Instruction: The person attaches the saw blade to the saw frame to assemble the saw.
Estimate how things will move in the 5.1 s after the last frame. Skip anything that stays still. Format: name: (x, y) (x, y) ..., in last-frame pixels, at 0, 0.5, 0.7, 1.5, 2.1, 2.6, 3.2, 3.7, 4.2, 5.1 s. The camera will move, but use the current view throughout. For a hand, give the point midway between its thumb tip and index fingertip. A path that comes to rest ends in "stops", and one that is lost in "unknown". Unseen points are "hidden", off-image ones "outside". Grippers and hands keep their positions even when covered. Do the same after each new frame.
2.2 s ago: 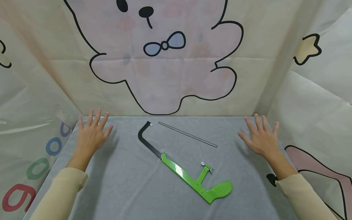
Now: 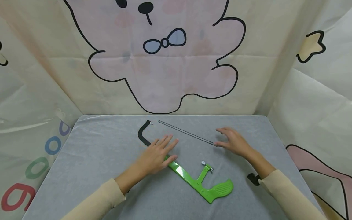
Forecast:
left hand: (180, 149) (193, 160) (198, 163) (207, 171) (206, 173) stops
right hand: (219, 138) (215, 142) (215, 143) (213, 143) stops

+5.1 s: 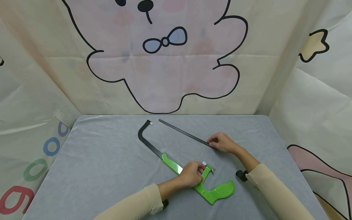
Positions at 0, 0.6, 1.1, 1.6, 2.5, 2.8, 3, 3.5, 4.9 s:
thin metal saw blade: (188, 134) (187, 136) (184, 135) (180, 137) (179, 139) (179, 140) (179, 141) stops
right hand: (212, 144) (209, 147) (205, 146) (203, 148) (202, 150) (201, 152) (200, 154) (199, 156) (199, 157)

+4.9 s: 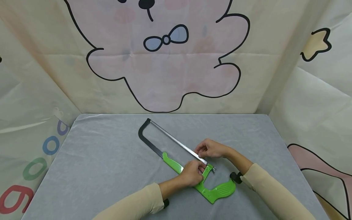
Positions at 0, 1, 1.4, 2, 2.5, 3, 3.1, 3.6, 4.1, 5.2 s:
right hand: (200, 156) (216, 168) (219, 175) (218, 175) (219, 174) (219, 172) (219, 172) (218, 176) stops

